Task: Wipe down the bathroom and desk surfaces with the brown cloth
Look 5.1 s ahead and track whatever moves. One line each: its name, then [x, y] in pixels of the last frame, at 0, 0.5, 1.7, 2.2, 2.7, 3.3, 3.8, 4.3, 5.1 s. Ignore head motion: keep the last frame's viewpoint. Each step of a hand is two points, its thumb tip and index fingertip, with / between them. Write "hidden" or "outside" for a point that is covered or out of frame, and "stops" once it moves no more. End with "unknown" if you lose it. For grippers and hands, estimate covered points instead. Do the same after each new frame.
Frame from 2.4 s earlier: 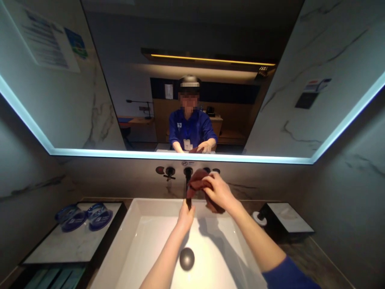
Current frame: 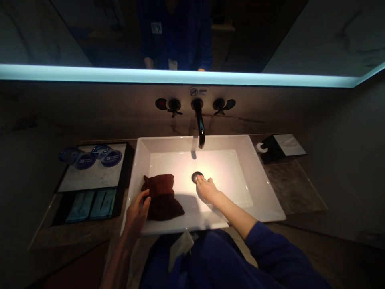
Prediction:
brown cloth: [162, 197] [162, 201] [159, 204] [160, 201] [180, 185] [182, 181] [217, 179] [234, 146] [199, 186]
left hand: [149, 198]/[148, 191] [146, 197]/[144, 191] [145, 192]/[147, 187] [144, 192]/[145, 184] [156, 190]/[155, 183] [170, 195]/[170, 194] [182, 181]/[185, 181] [159, 126]/[163, 121] [174, 179]/[177, 177]
right hand: [201, 187]/[195, 181] [193, 181]/[188, 176] [169, 115]/[170, 117] [166, 189]/[166, 190] unknown

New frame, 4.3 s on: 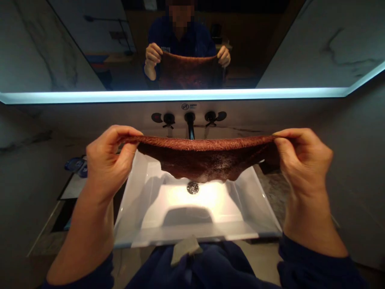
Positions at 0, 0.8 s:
brown cloth: [206, 158] [192, 196]
left hand: [137, 141]/[141, 137] [167, 188]/[170, 186]
right hand: [275, 140]/[272, 137] [216, 182]/[214, 175]

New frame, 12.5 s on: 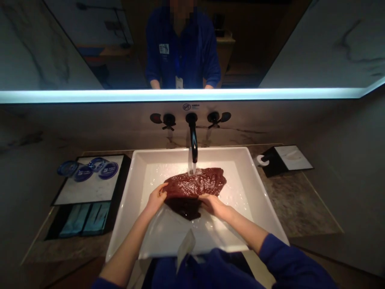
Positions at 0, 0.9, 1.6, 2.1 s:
left hand: [167, 193]/[168, 184] [171, 174]/[171, 171] [180, 198]/[176, 180] [180, 202]/[176, 182]
right hand: [202, 203]/[197, 203] [211, 169]/[209, 169] [203, 182]/[205, 170] [180, 189]/[180, 177]

